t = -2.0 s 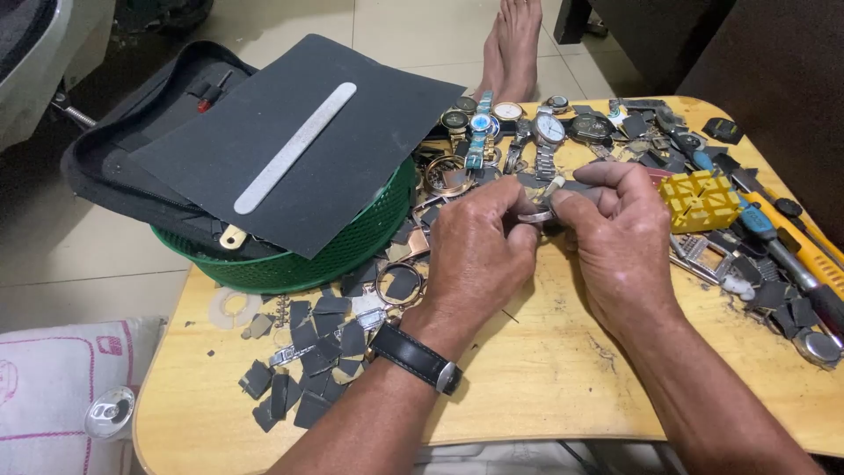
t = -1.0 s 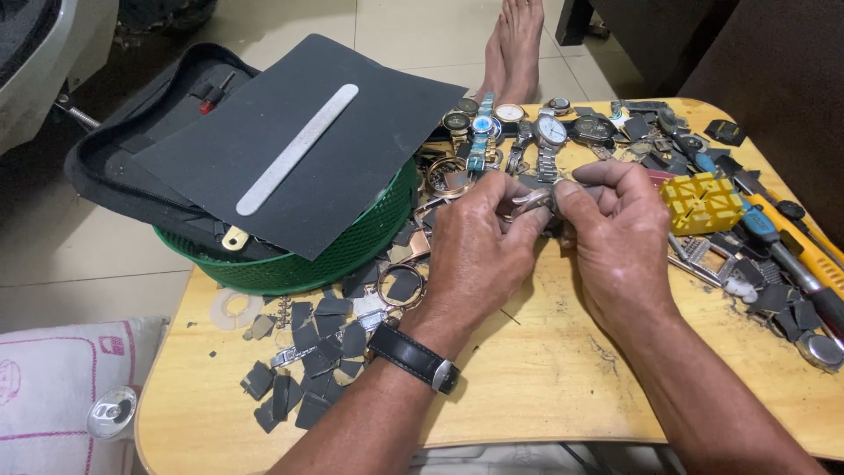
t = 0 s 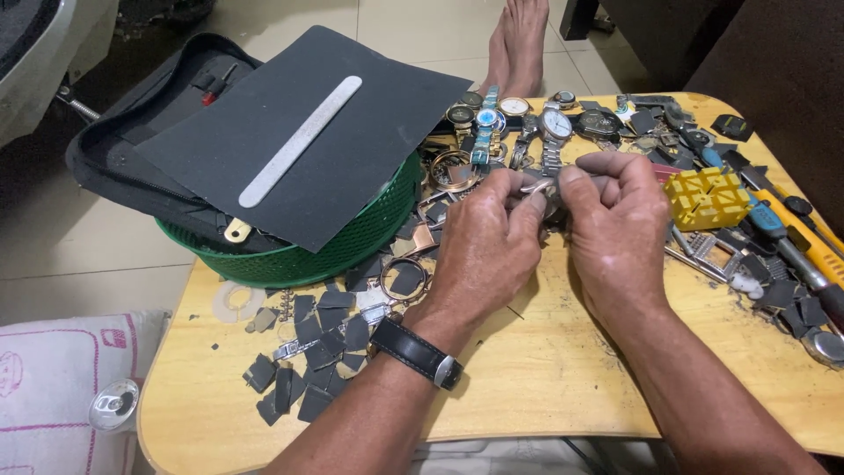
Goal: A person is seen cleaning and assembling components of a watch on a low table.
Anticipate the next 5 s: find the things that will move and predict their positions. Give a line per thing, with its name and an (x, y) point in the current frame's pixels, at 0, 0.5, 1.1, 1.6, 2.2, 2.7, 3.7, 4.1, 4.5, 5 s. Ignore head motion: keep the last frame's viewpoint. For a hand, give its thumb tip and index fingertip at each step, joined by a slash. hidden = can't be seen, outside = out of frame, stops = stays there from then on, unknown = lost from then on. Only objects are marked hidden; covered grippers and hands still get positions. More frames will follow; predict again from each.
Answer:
metal watch case: (541, 195) (536, 193) (544, 203) (541, 200) (538, 196) (551, 202) (545, 194) (544, 195) (550, 200) (559, 197)
small folded sandpaper piece: (558, 189) (553, 185) (548, 183) (553, 191) (555, 185) (566, 180) (564, 189) (560, 188) (566, 189) (577, 186)
left hand: (531, 202)/(541, 194) (521, 184)/(531, 173) (531, 195)/(543, 179) (524, 188)/(516, 151) (518, 191)/(512, 152) (547, 203)/(540, 159) (550, 209)/(547, 188) (558, 214)/(535, 178) (558, 215)/(526, 171) (554, 205)/(518, 162)
right hand: (572, 173)/(585, 156) (566, 168)/(562, 158) (566, 170)/(569, 161) (569, 179)/(572, 156) (566, 180)/(565, 155) (576, 171)/(565, 157) (578, 177)/(573, 162) (573, 180)/(564, 170) (579, 185)/(566, 166) (587, 174)/(580, 167)

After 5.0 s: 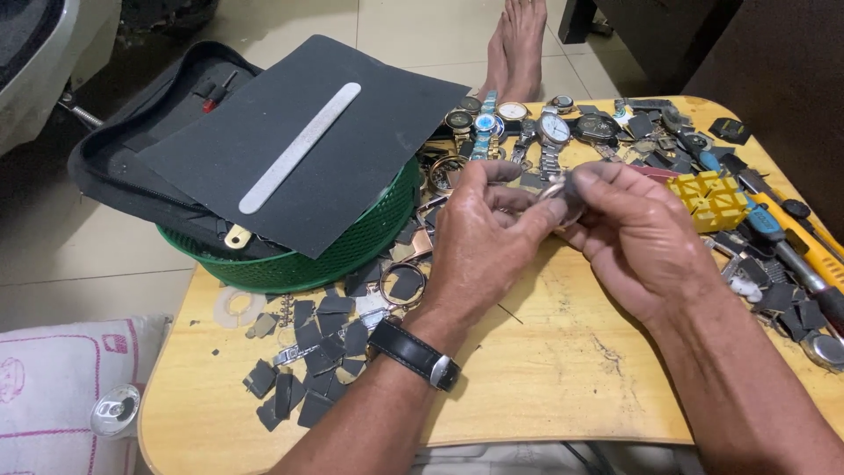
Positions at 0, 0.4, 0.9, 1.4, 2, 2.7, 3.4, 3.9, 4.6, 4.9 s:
metal watch case: (557, 202) (547, 208) (548, 211) (544, 209) (547, 210) (549, 211) (537, 198) stops
small folded sandpaper piece: (574, 191) (549, 188) (552, 189) (548, 194) (551, 193) (553, 186) (546, 183) (560, 180) (546, 198) (545, 201)
left hand: (551, 211)/(515, 168) (541, 211)/(544, 193) (541, 213)/(544, 181) (536, 208)/(519, 157) (537, 213)/(523, 158) (539, 211)/(528, 162) (538, 216)/(537, 169) (537, 212)/(534, 180) stops
right hand: (584, 180)/(577, 173) (563, 186)/(565, 178) (569, 186)/(561, 175) (562, 192)/(556, 177) (560, 189)/(549, 175) (563, 180)/(554, 169) (553, 188)/(537, 183) (579, 173)/(573, 188) (555, 192)/(554, 182) (554, 194)/(556, 180)

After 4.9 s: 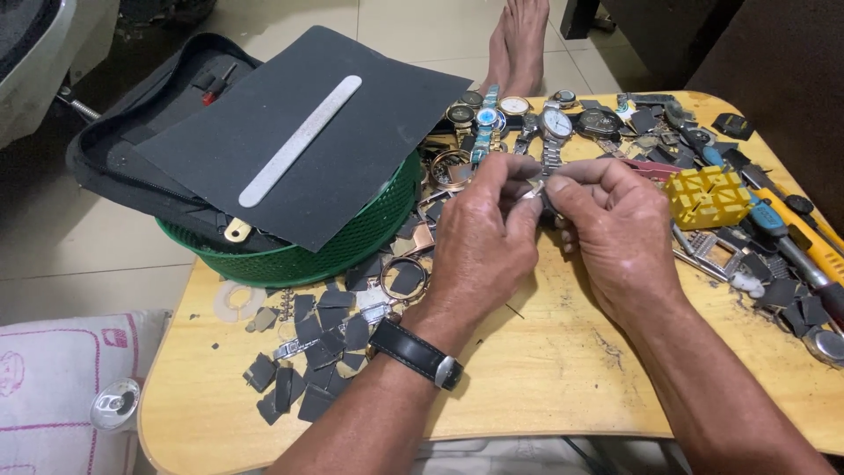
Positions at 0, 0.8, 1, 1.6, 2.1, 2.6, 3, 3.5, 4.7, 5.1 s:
metal watch case: (535, 193) (537, 194) (537, 194) (531, 192) (544, 190) (550, 190) (546, 190) (542, 192) (557, 205) (559, 219)
small folded sandpaper piece: (547, 194) (550, 182) (552, 183) (549, 191) (562, 173) (568, 164) (558, 172) (554, 178) (558, 185) (553, 198)
left hand: (535, 210)/(537, 170) (533, 205)/(528, 174) (534, 208)/(526, 172) (517, 190)/(508, 159) (529, 191)/(531, 172) (565, 220)/(542, 166) (554, 216)/(536, 166) (532, 197)/(540, 162) (541, 201)/(549, 192) (539, 200)/(544, 170)
right hand: (557, 187)/(559, 173) (556, 181)/(562, 171) (556, 182)/(561, 171) (556, 184)/(546, 194) (571, 165)/(564, 187) (576, 153)/(565, 184) (567, 163)/(561, 187) (566, 169)/(559, 190) (569, 168)/(562, 173) (563, 186)/(553, 191)

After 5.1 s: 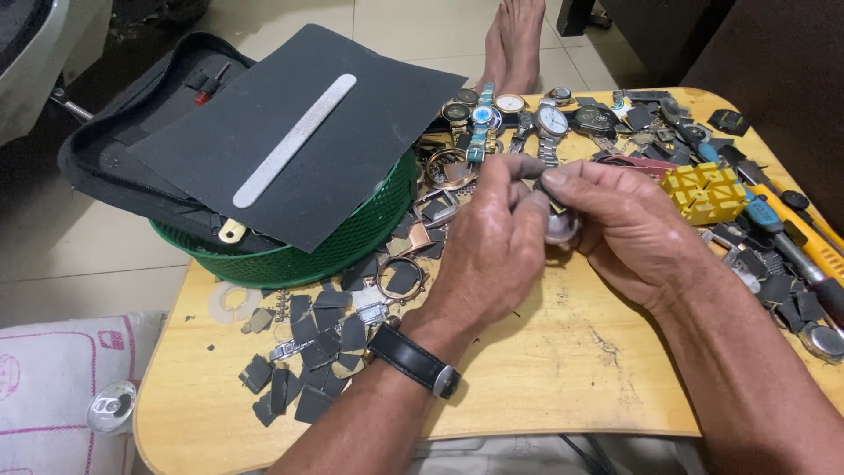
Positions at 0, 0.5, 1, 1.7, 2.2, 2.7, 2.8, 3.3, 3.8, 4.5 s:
metal watch case: (555, 216) (544, 200) (544, 202) (543, 206) (537, 204) (542, 206) (542, 204) (546, 207) (554, 201) (554, 195)
small folded sandpaper piece: (550, 195) (552, 184) (548, 187) (548, 193) (549, 195) (561, 194) (556, 199) (559, 210) (588, 181) (578, 193)
left hand: (535, 197)/(540, 167) (531, 202)/(521, 152) (523, 201)/(520, 158) (537, 211)/(523, 140) (534, 209)/(517, 141) (537, 218)/(532, 147) (537, 218)/(532, 148) (540, 222)/(545, 159) (539, 212)/(539, 158) (544, 204)/(537, 165)
right hand: (559, 183)/(549, 188) (563, 170)/(553, 170) (557, 172)/(547, 165) (559, 185)/(547, 168) (555, 187)/(539, 172) (569, 177)/(556, 181) (561, 182)/(552, 178) (560, 192)/(552, 175) (601, 156)/(608, 139) (575, 167)/(563, 180)

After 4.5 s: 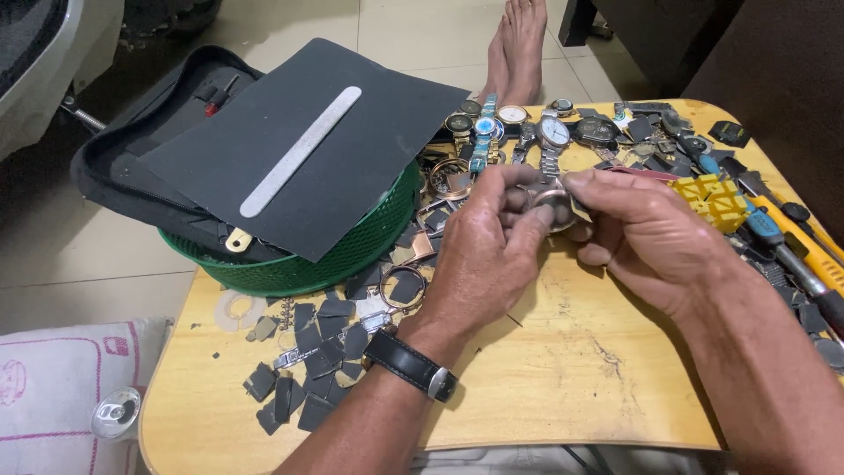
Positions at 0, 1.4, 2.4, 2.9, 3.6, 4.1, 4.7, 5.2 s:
metal watch case: (554, 208) (560, 227) (549, 219) (558, 217) (561, 220) (554, 217) stops
small folded sandpaper piece: (578, 206) (564, 200) (551, 205) (562, 195) (560, 195) (555, 198) stops
left hand: (544, 217)/(538, 179) (590, 253)/(560, 213) (560, 235)/(547, 197) (561, 234)/(554, 210) (566, 235)/(565, 218) (558, 229)/(557, 211) (559, 229)/(549, 200) (561, 232)/(552, 205)
right hand: (575, 180)/(564, 192) (575, 187)/(569, 182) (564, 199)/(560, 183) (574, 184)/(577, 171) (571, 183)/(581, 180) (565, 189)/(577, 185) stops

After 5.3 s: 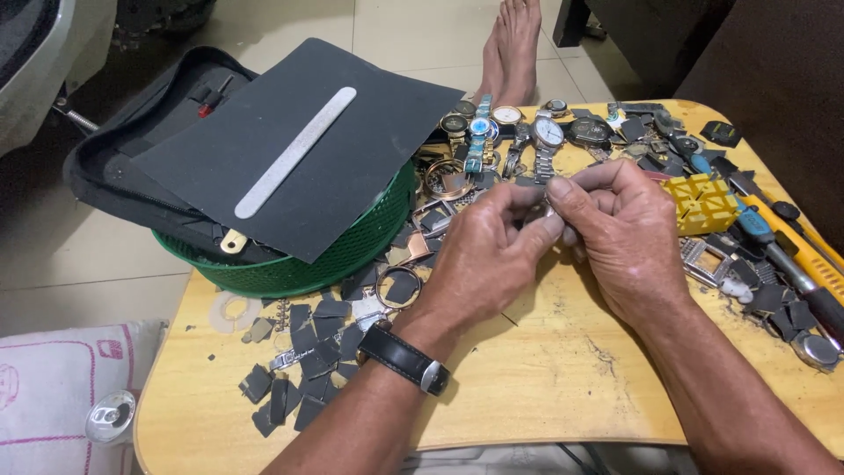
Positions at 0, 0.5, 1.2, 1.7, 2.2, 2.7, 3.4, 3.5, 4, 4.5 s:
metal watch case: (543, 211) (536, 211) (542, 221) (533, 215) (527, 207) stops
small folded sandpaper piece: (549, 197) (551, 197) (542, 197) (554, 199) (551, 203) (536, 214) (545, 207) (540, 214) (545, 207) (544, 207)
left hand: (554, 229)/(546, 202) (551, 223)/(536, 199) (558, 229)/(529, 178) (552, 233)/(516, 174) (525, 218)/(533, 193) (519, 217)/(516, 172) (525, 224)/(525, 180) stops
right hand: (563, 192)/(573, 187) (563, 194)/(570, 187) (559, 196)/(554, 183) (564, 190)/(554, 184) (564, 201)/(549, 181) (543, 213)/(536, 201) (549, 201)/(543, 187) (545, 209)/(536, 194) (549, 202)/(543, 186) (551, 202)/(546, 186)

